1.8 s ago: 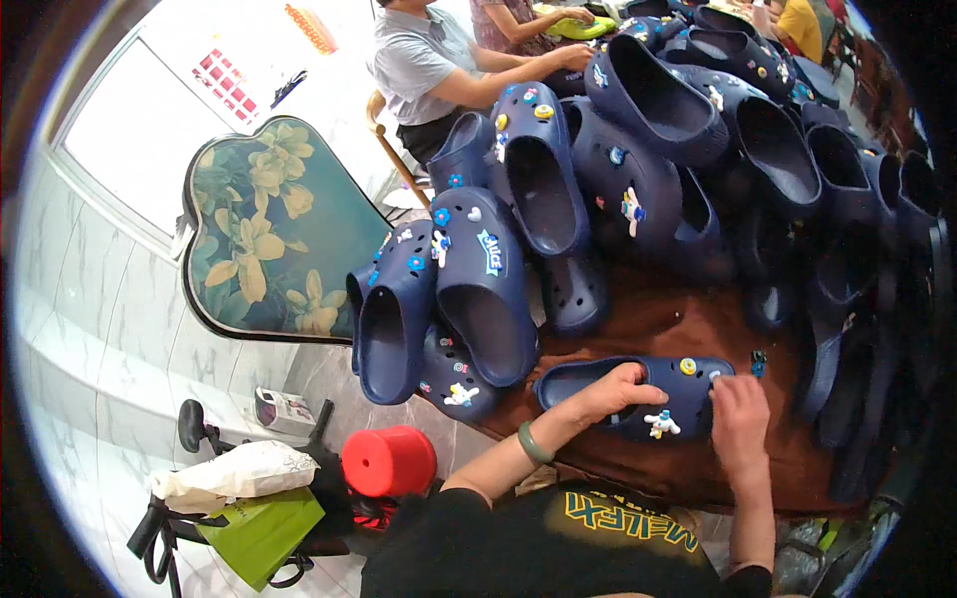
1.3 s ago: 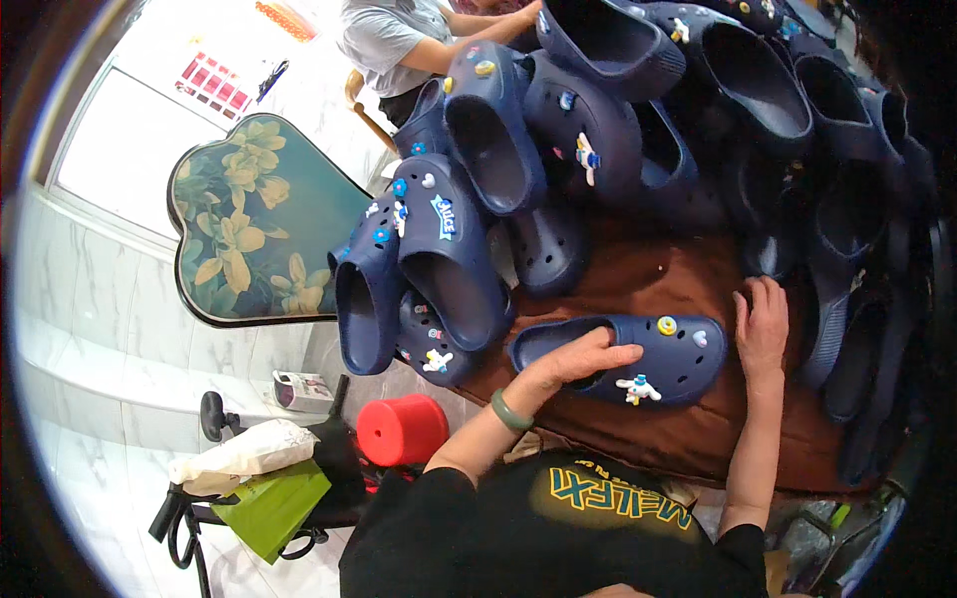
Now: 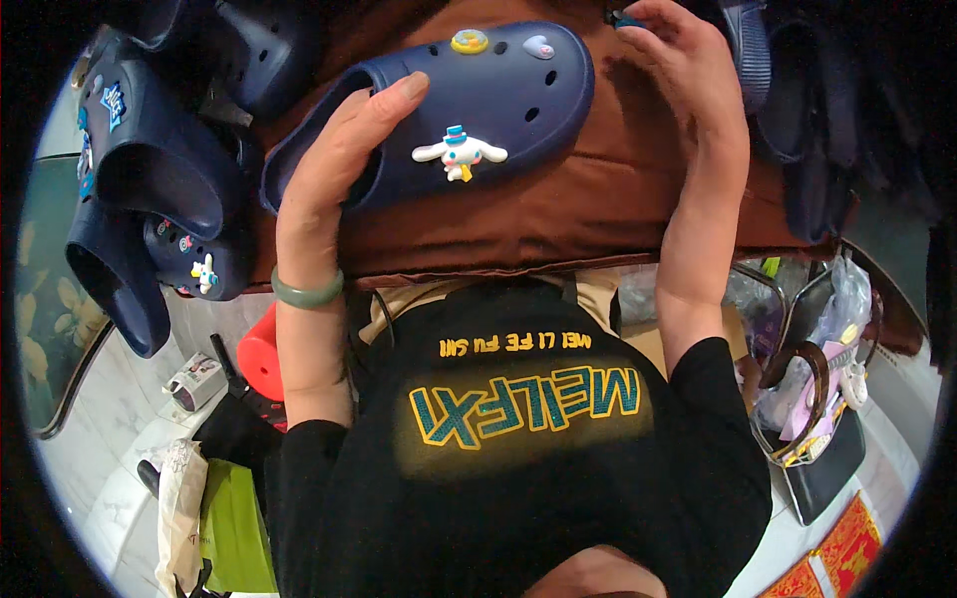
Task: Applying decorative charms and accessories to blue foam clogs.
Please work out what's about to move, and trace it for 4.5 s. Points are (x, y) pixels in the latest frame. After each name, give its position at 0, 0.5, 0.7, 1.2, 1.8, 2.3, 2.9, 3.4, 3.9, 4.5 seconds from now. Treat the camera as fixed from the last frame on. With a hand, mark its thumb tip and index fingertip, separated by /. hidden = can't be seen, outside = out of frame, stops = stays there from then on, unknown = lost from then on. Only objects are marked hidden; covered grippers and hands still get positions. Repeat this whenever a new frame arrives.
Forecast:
navy foam clog with donut and heart charms: (437, 117) (433, 120) (427, 120) (415, 103) (405, 105) (407, 110) (406, 103) (419, 110) stops
blue flower charm: (625, 21) (534, 108) (532, 115) (526, 89) (517, 86) (534, 97) (537, 99) (539, 103) (543, 101) (513, 102)
left hand: (414, 79)/(454, 88) (422, 76)/(459, 92) (424, 80)/(460, 104) (449, 118)/(467, 120) (449, 124)/(465, 128) (450, 132)/(468, 133) (461, 124)/(465, 120) (475, 128)/(478, 139) (472, 145)/(510, 103) (456, 144)/(483, 115)
right hand: (623, 35)/(639, 20) (555, 125)/(548, 113) (557, 166)/(544, 134) (552, 110)/(549, 101) (518, 105)/(524, 81) (532, 109)/(531, 77) (551, 109)/(556, 81) (536, 112)/(538, 12) (557, 114)/(544, 63) (525, 125)/(530, 83)

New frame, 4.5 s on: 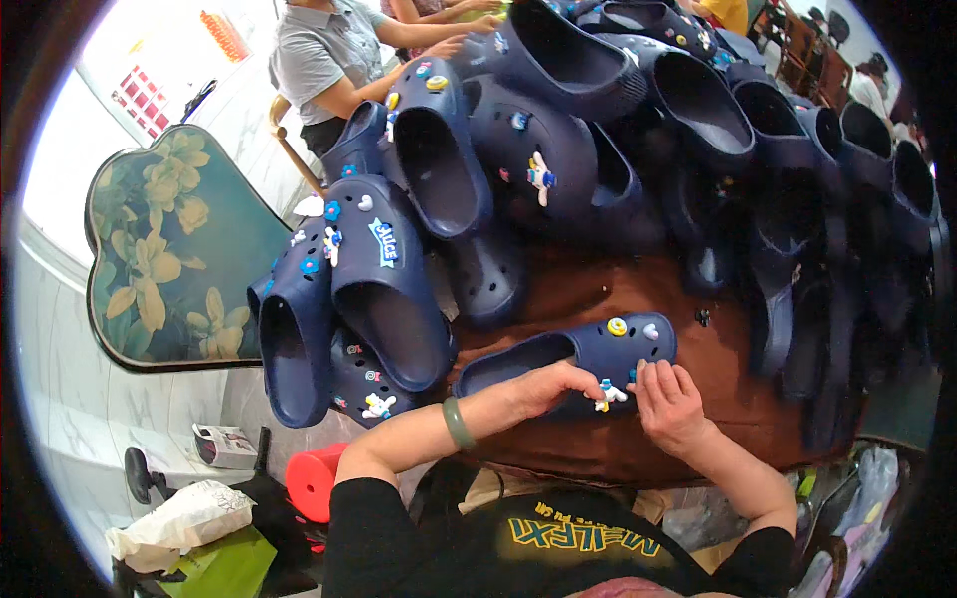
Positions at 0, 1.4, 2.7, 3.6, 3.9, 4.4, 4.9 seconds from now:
black and white cartoon charm: (703, 317) (703, 317) (703, 317) (703, 317) (694, 322) (679, 330) (649, 355)
left hand: (597, 396)/(615, 380) (590, 392)/(611, 364) (598, 393)/(619, 383) (592, 397)/(615, 364) stops
right hand: (636, 390)/(646, 365) (643, 405)/(647, 370) (645, 377)/(666, 362) (689, 340)/(688, 330) (698, 315)/(706, 299) (678, 341)/(686, 329) (656, 394)/(659, 363)

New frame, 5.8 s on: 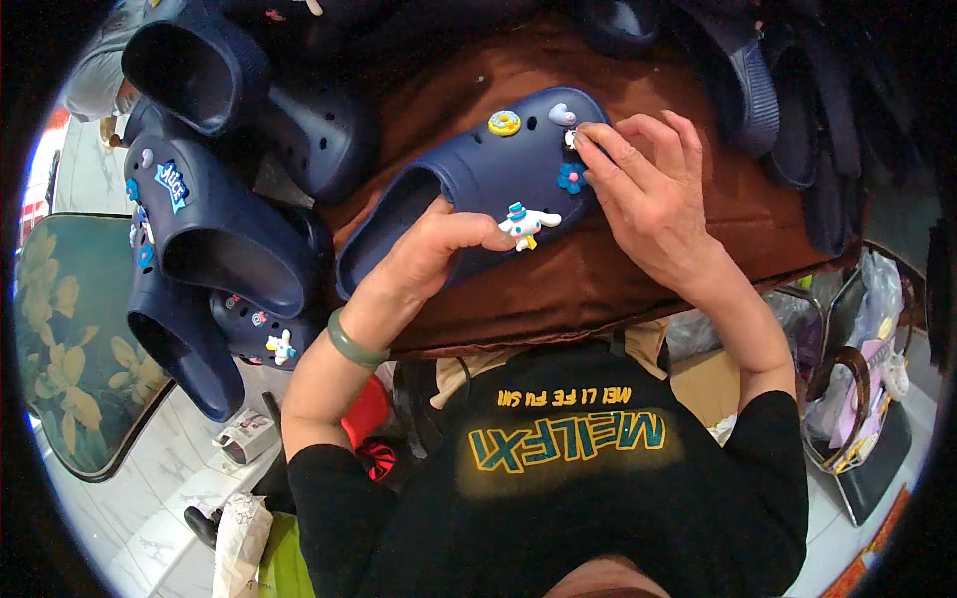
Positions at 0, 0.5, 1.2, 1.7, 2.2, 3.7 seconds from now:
navy foam clog with donut and heart charms: (476, 187) (477, 185) (465, 185) (478, 194) (656, 4) hidden
left hand: (502, 239)/(530, 176) (503, 244)/(529, 198) (509, 234)/(534, 167) (518, 278)/(524, 224) (718, 136)/(691, 74) unknown
right hand: (598, 176)/(589, 138) (598, 192)/(591, 142) (612, 191)/(600, 141) (628, 91)/(607, 75) (568, 230)/(628, 126) unknown

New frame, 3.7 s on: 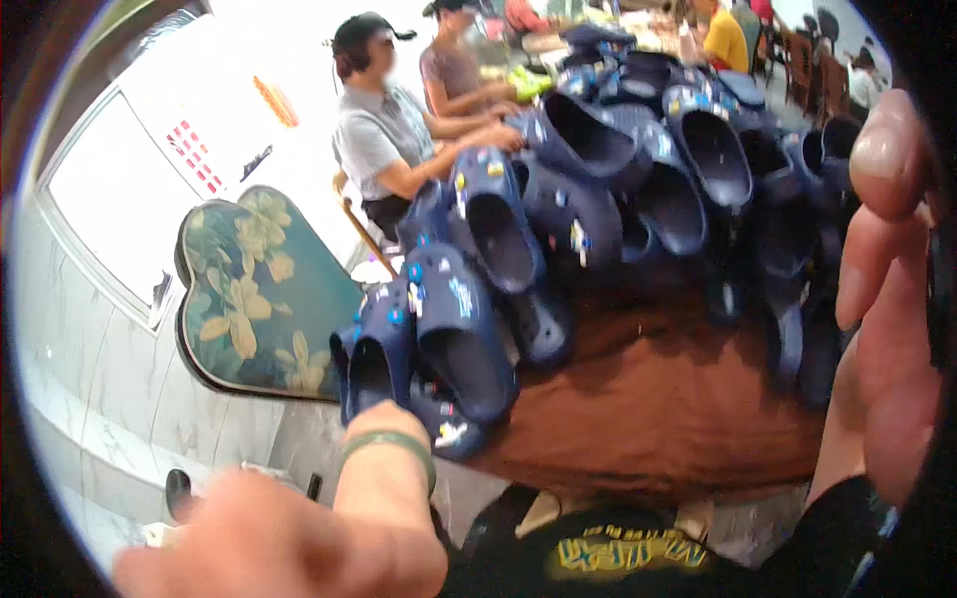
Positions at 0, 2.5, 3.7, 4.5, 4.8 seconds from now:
navy foam clog with flower and lollipop charms: hidden (829, 174) (735, 293) (633, 417) (616, 402)
white long-eared character charm: hidden hidden (734, 191) (734, 191) (673, 362)
right hand: (824, 488)/(857, 202) (852, 224)/(852, 198) (726, 431)/(735, 410) (676, 389)/(671, 350) (669, 371)/(676, 352)

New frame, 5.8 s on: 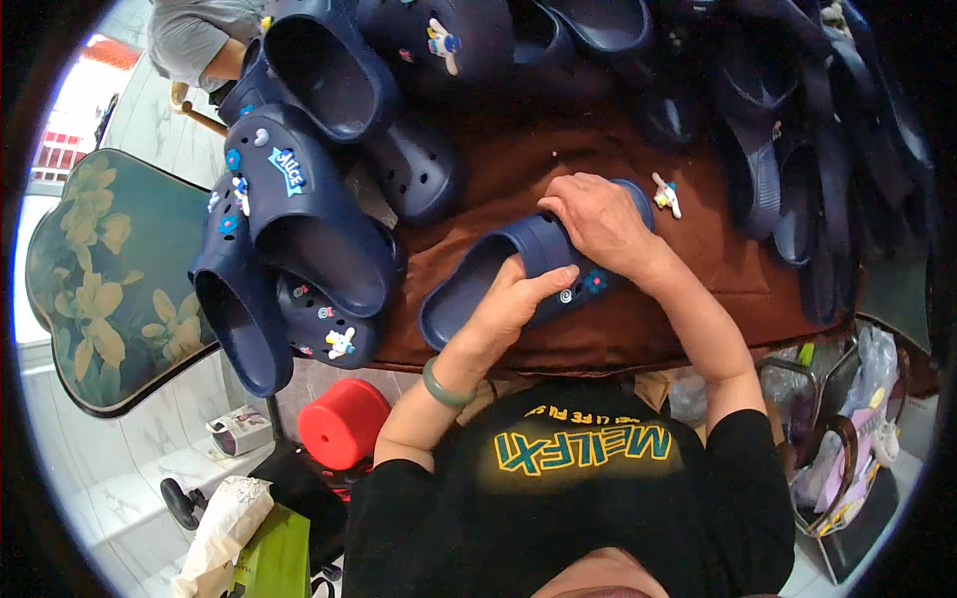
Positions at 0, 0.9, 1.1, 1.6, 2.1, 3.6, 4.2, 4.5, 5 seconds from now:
blue flower charm: (595, 281) (600, 283) (619, 277) hidden hidden hidden hidden hidden hidden
pink lollipop charm: (567, 295) (567, 295) (567, 295) (568, 295) (569, 295) hidden (585, 285) (584, 280) (576, 280)
left hand: (576, 270)/(576, 244) (578, 273)/(580, 244) (578, 273)/(582, 247) (569, 280)/(571, 266) (558, 257)/(568, 280) (564, 262)/(551, 290) (576, 281)/(583, 267) (575, 282)/(581, 265) (574, 281)/(575, 273)
right hand: (544, 205)/(557, 203) (589, 296)/(587, 263) (603, 273)/(609, 262) (569, 298)/(572, 264) (565, 292)/(576, 284) (568, 274)/(577, 255) (587, 276)/(591, 270) (591, 276)/(594, 266) (593, 317)/(578, 274)

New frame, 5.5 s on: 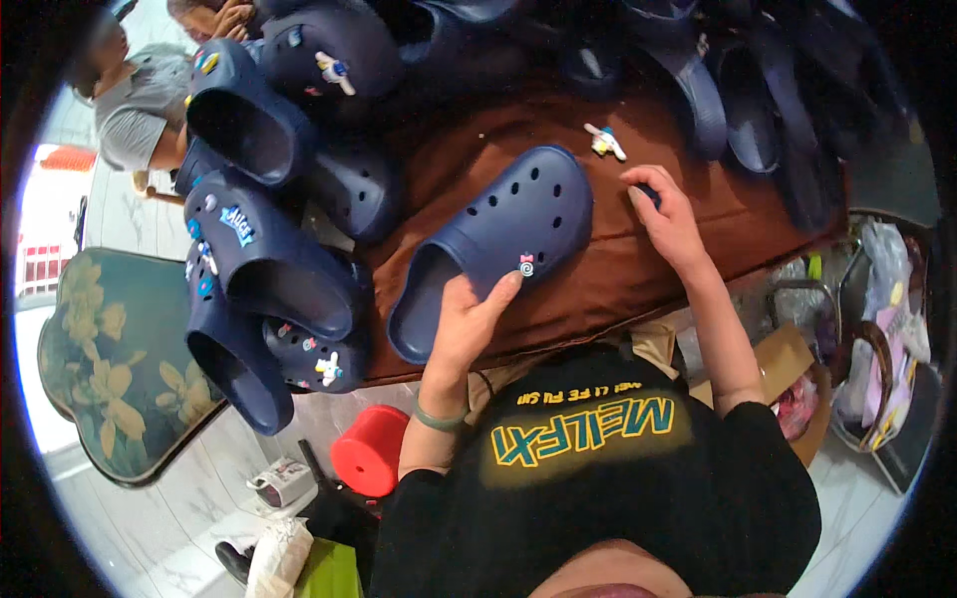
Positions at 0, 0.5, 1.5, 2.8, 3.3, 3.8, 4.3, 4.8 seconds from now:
navy foam clog with flower and lollipop charms: (493, 251) (495, 262) (481, 269) (471, 245) (477, 243) (471, 237) (471, 249) (485, 241)
white long-eared character charm: (604, 142) (600, 144) (483, 218) (479, 193) stops
blue flower charm: hidden hidden (623, 154) (611, 192) (540, 175) (532, 169) (537, 182) (557, 173)
left hand: (517, 275)/(517, 253) (525, 288)/(519, 261) (512, 257)/(515, 224) (486, 244)/(495, 212) (485, 252)/(503, 239) (499, 235)/(515, 210) (493, 241)/(508, 222) (482, 245)/(498, 216)
right hand: (633, 187)/(628, 173) (606, 150)/(606, 131) (533, 229)/(502, 203) (626, 194)/(623, 180) (549, 182)/(554, 166) (547, 179)/(542, 156) (560, 183)/(547, 169) (578, 184)/(565, 158)

